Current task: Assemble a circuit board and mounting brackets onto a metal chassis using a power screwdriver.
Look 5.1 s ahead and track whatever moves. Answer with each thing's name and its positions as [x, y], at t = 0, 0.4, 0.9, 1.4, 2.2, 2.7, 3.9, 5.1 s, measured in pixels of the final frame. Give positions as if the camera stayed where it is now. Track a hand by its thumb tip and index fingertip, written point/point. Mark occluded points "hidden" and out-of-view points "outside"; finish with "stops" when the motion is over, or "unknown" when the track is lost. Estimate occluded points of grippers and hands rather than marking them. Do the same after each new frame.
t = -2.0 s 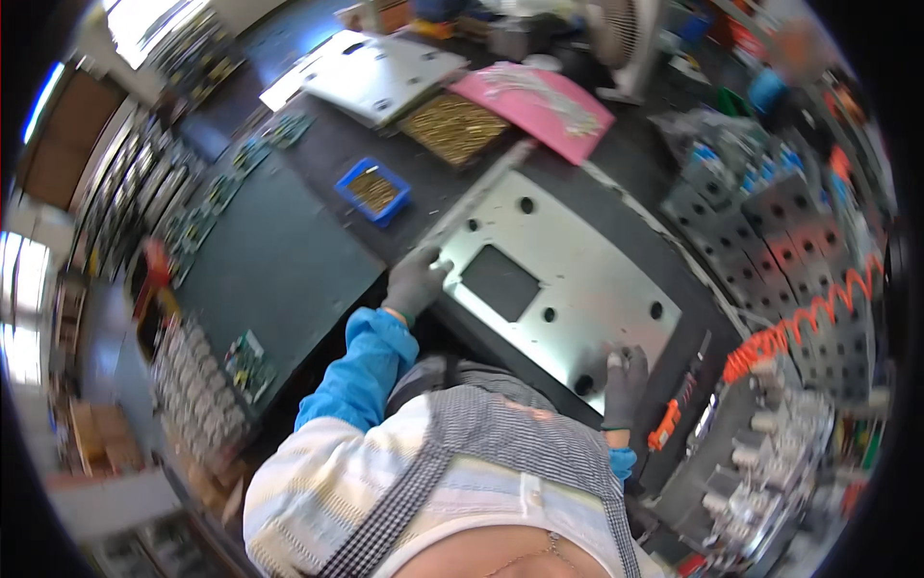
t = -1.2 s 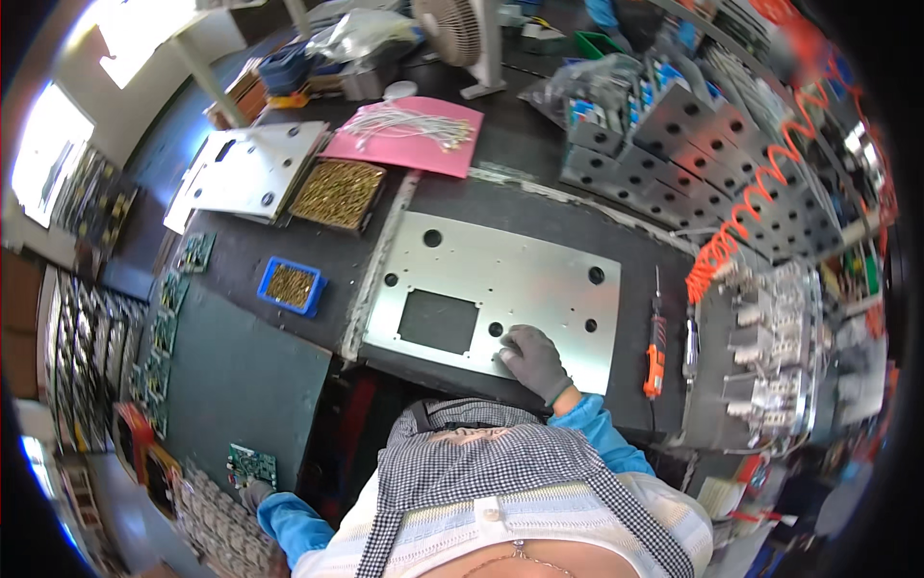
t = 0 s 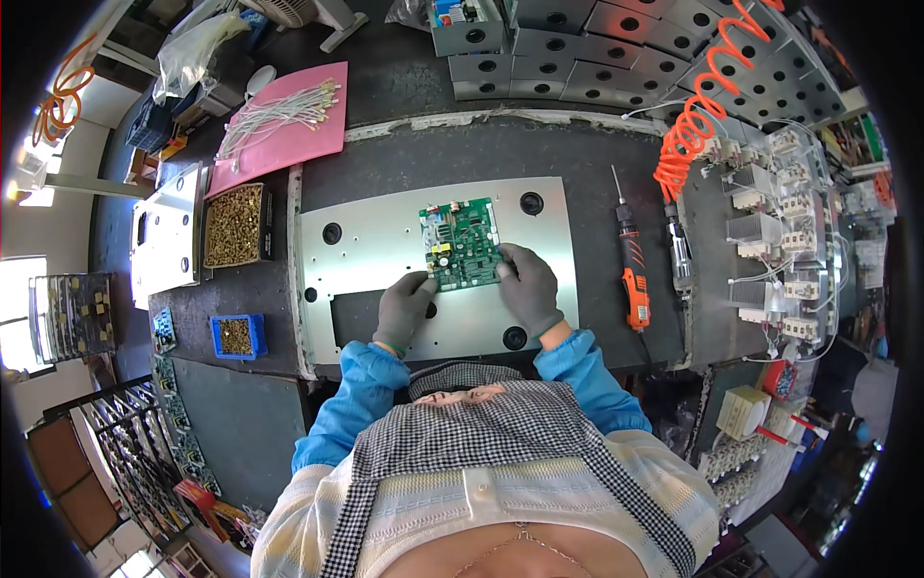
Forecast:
orange electric screwdriver: [632, 269] [632, 269] [632, 269] [632, 269] [632, 269] [627, 281] [657, 314] [617, 299]
left hand: [431, 282]/[428, 275] [440, 285]/[436, 270] [435, 284]/[435, 280] [437, 285]/[438, 282] [250, 311]/[232, 310] [254, 330]/[251, 326] [454, 276]/[469, 271] [473, 313]/[474, 299]

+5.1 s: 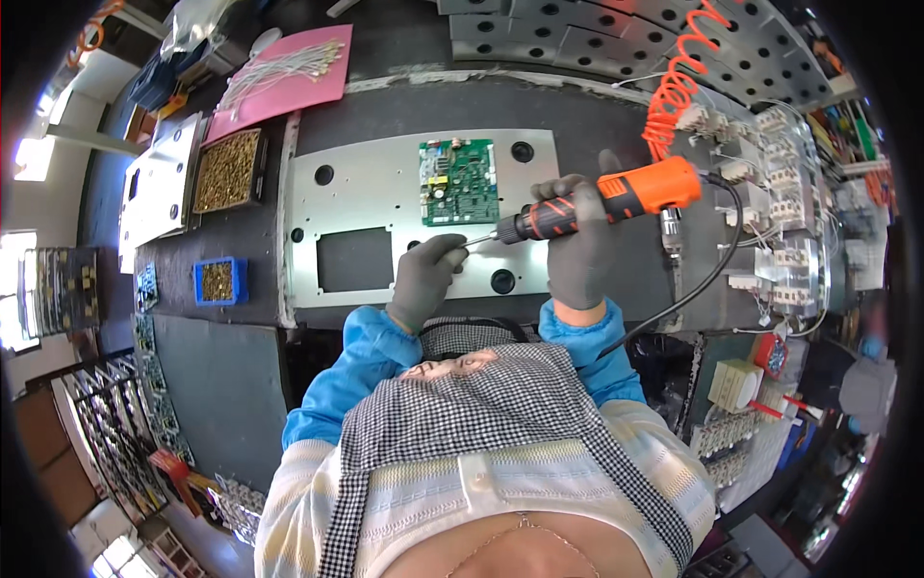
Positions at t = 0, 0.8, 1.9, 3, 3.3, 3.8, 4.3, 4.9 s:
orange electric screwdriver: [603, 201] [598, 179] [530, 82] [532, 156] [527, 163] [519, 171] [516, 176] [499, 175]
left hand: [458, 254]/[459, 243] [437, 244]/[435, 232] [422, 229]/[424, 228] [410, 231]/[423, 228] [402, 226]/[423, 234] [406, 224]/[423, 232] [403, 227]/[419, 229] [414, 254]/[425, 245]
right hand: [579, 190]/[591, 159] [576, 164]/[605, 134] [487, 100]/[501, 91] [519, 164]/[539, 107] [510, 169]/[533, 114] [498, 179]/[527, 121] [498, 175]/[528, 127] [464, 181]/[503, 135]

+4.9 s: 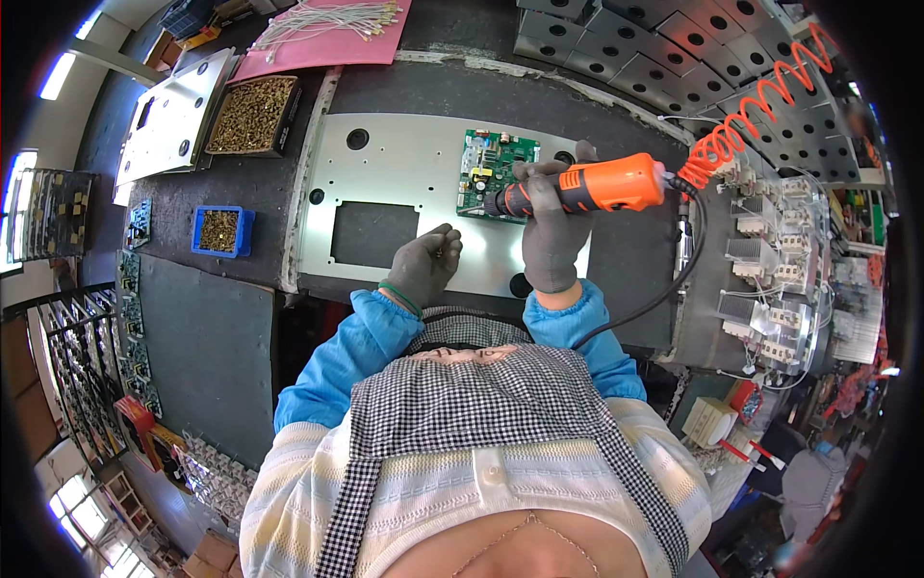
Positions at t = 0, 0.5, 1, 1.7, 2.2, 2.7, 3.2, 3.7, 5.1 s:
orange electric screwdriver: [580, 188] [562, 193] [454, 230] [541, 176] [580, 178] [582, 181] [592, 150] [547, 98] [471, 40]
left hand: [439, 235]/[452, 229] [434, 225]/[445, 224] [433, 220]/[446, 218] [431, 216]/[447, 228] [436, 214]/[452, 227] [430, 206]/[442, 220] [418, 206]/[438, 211] [413, 215]/[428, 218] [385, 220]/[395, 222]
right hand: [533, 180]/[574, 144] [503, 193]/[555, 144] [427, 255]/[427, 174] [473, 212]/[493, 134] [541, 180]/[567, 134] [550, 174]/[575, 143] [561, 131]/[600, 111] [499, 87]/[533, 69] [437, 78]/[446, 45]

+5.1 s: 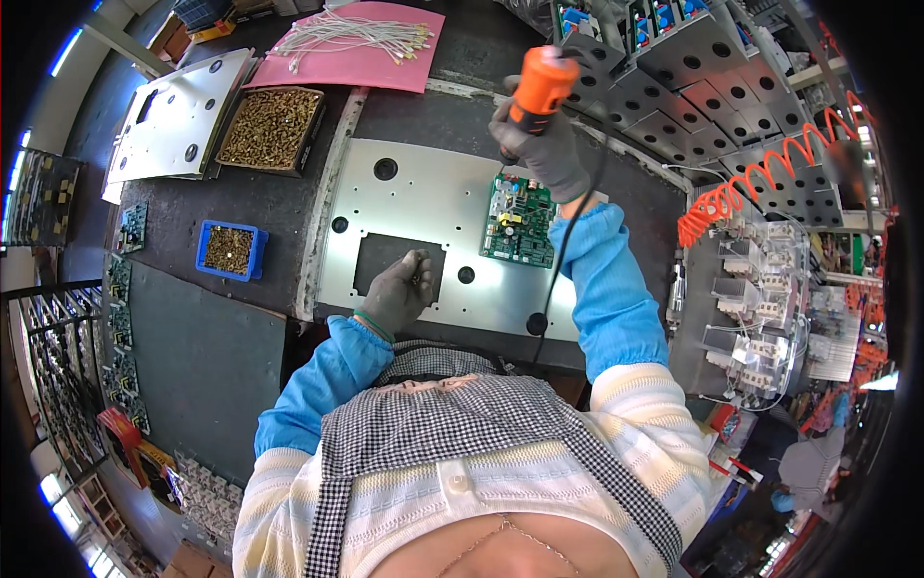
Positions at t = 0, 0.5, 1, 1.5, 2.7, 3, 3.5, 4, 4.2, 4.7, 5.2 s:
orange electric screwdriver: [537, 97] [647, 180] [644, 251] [640, 268] [649, 282] [626, 241] [666, 292] [625, 340] [626, 353] [629, 305] [631, 299]
left hand: [414, 254]/[425, 258] [438, 241]/[457, 253] [471, 243]/[483, 258] [478, 247]/[488, 263] [483, 278]/[494, 268] [459, 271]/[467, 256] [232, 255]/[227, 244] [309, 130]/[298, 116] [314, 126]/[302, 126] [267, 101]/[260, 116] [255, 137]/[267, 134]
right hand: [501, 130]/[509, 94] [597, 181]/[624, 115] [615, 254]/[650, 196] [612, 267]/[648, 220] [622, 278]/[647, 254] [582, 263]/[599, 230] [624, 308]/[646, 256] [597, 333]/[622, 317] [606, 345]/[634, 333] [636, 298]/[629, 286] [665, 303]/[662, 292]

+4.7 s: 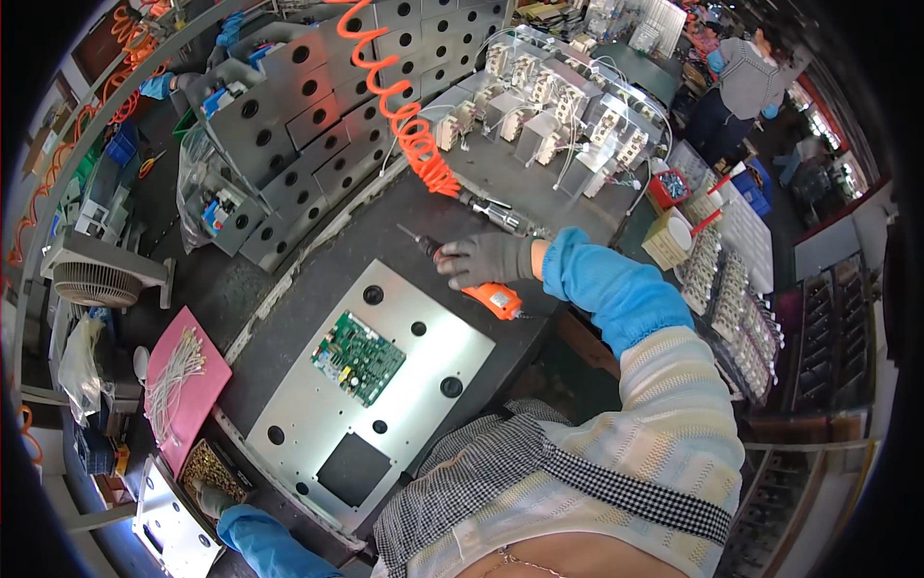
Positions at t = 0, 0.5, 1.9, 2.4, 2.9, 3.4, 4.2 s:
silver metal chassis plate: [370, 393] [370, 393] [370, 393] [370, 393] [348, 386] [373, 391] [348, 414]
green circuit board: [357, 358] [357, 358] [357, 358] [357, 358] [357, 358] [349, 340] [362, 344]
silver pneumatic screwdriver: [502, 217] [508, 223] [452, 428] [462, 439] [479, 407] [475, 335] [387, 261]
left hand: [192, 475]/[201, 483] [214, 502]/[216, 493] [301, 417]/[315, 411] [301, 434]/[314, 425] [364, 481]/[349, 472] [394, 509]/[362, 519] [218, 279]/[199, 272]
right hand: [470, 276]/[453, 281] [503, 228]/[489, 229] [442, 445]/[434, 435] [440, 432]/[445, 446] [465, 421]/[435, 412] [503, 365]/[450, 334] [424, 328]/[385, 235]

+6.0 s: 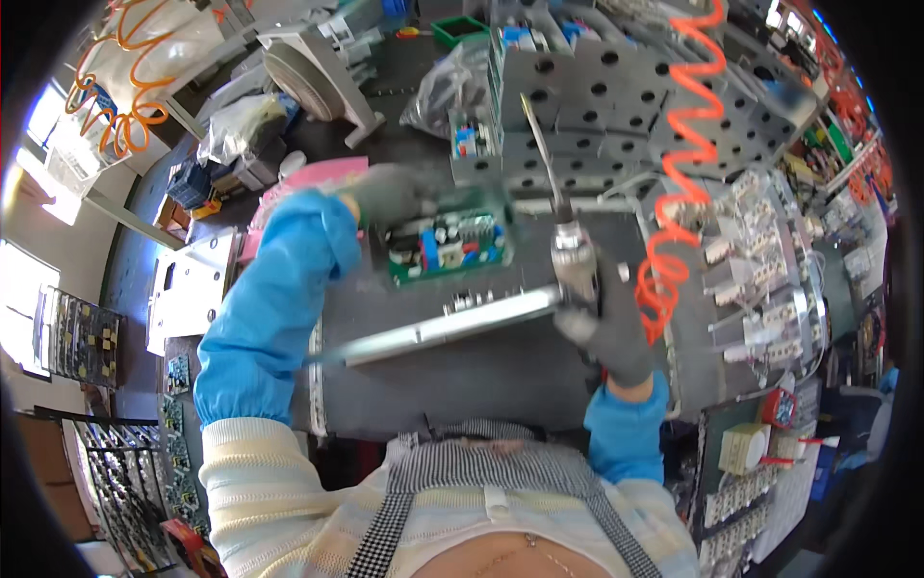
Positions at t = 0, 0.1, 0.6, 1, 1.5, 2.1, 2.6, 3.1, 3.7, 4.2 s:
silver metal chassis plate: [440, 329] [456, 315] [472, 301] stops
silver pneumatic screwdriver: [575, 260] [566, 250] [627, 379] [583, 393] [597, 400] [597, 406] [595, 410] [596, 408] [575, 409] [546, 380]
metal bracket with power board: [445, 238] [472, 235] [469, 213] [464, 210] [468, 215] [478, 224] [479, 231] [479, 230] [481, 242] [481, 242]
left hand: [424, 212]/[422, 205] [457, 211]/[448, 203] [457, 203]/[450, 194] [447, 199]/[445, 192] [442, 206]/[442, 195] [450, 208]/[447, 193] [449, 209]/[448, 194] [448, 209]/[446, 196] [450, 155]/[470, 145] [484, 163]/[497, 182]
right hand: [557, 317]/[573, 245] [553, 294]/[564, 229] [627, 428]/[621, 350] [587, 428]/[574, 366] [615, 406]/[581, 388] [626, 413]/[590, 396] [623, 417]/[587, 402] [614, 411]/[580, 402] [603, 442]/[559, 408] [575, 397]/[531, 360]

